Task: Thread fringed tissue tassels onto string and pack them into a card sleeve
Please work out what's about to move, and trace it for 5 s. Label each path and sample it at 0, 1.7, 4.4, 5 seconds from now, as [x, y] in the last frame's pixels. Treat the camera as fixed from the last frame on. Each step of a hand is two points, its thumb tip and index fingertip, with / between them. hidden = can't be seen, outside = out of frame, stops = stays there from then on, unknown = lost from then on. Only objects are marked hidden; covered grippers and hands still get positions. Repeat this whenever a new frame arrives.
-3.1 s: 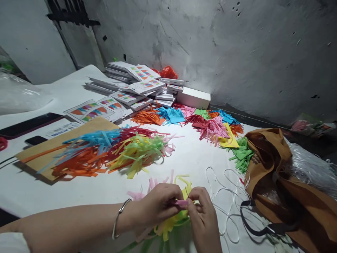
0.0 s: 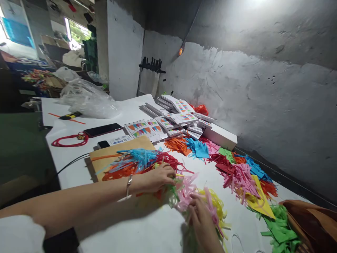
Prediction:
pink tissue tassel: [194, 195] [225, 198] stops
green tissue tassel: [173, 193] [209, 209] stops
red tissue tassel: [167, 160] outside outside outside
white string: [238, 242] outside hidden outside
left hand: [166, 184]/[175, 188] outside outside outside
right hand: [194, 203]/[191, 208] outside unknown

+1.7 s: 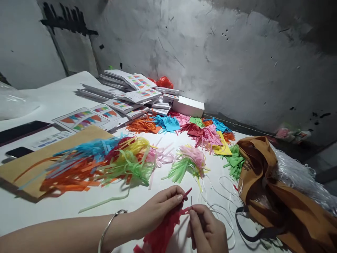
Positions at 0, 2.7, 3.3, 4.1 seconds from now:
red tissue tassel: [163, 231] [161, 227] [164, 220] [167, 207]
white string: [221, 200] hidden [216, 208] [217, 208]
metal needle: [192, 202] hidden [184, 215] [188, 217]
left hand: [188, 195]/[184, 202] [175, 207]/[179, 211] [178, 210]/[177, 219] [178, 223]/[179, 225]

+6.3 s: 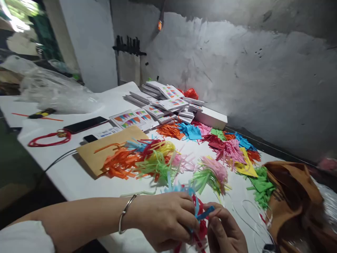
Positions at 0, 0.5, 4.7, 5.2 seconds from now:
blue tissue tassel: [184, 200] [184, 227] [175, 196] [175, 196]
orange tissue tassel: [120, 162] [120, 162] [176, 245] [176, 244]
left hand: [182, 245]/outside [204, 217]/[203, 218] [193, 215]/[190, 213] [192, 215]/[188, 215]

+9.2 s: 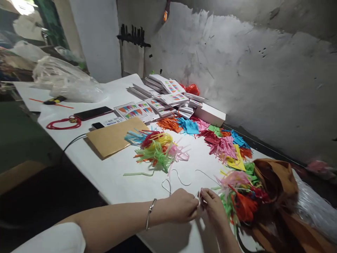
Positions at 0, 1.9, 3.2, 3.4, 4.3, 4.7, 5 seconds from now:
green tissue tassel: [157, 155] [169, 222] [168, 227] stops
white string: [182, 179] [201, 180] [196, 181] stops
metal needle: hidden [191, 204] [185, 208] [185, 209] [185, 210] [183, 213] [183, 209]
left hand: [194, 212]/[192, 213] [184, 198]/[182, 193] [183, 205]/[183, 211] [182, 207]/[184, 213] [182, 206]/[182, 206] [183, 208]/[181, 209] [183, 202]/[180, 203]
right hand: [202, 190]/[200, 197] [192, 209]/[186, 211] [186, 214]/[181, 217] [186, 213]/[181, 217] [187, 215]/[182, 220] stops

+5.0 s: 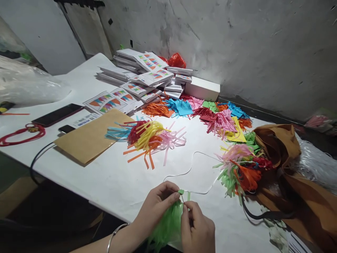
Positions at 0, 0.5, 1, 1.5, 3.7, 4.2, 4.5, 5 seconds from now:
green tissue tassel: [168, 221] [168, 224] [166, 234] [162, 239] [173, 208] stops
yellow tissue tassel: [149, 134] [149, 134] [149, 134] [149, 134] [145, 127] [163, 152] [167, 197] [165, 203]
white string: [194, 167] [194, 168] [193, 168] [194, 169] hidden hidden hidden [200, 156]
metal needle: [183, 199] [182, 200] [183, 202] hidden hidden hidden hidden [190, 178]
left hand: [181, 194]/[179, 194] [182, 197]/[177, 195] [183, 203]/[178, 200] [180, 206]/[177, 204] [175, 127]/[175, 124] [180, 139]/[179, 139] [187, 172]/[189, 175] [182, 178]/[187, 175]

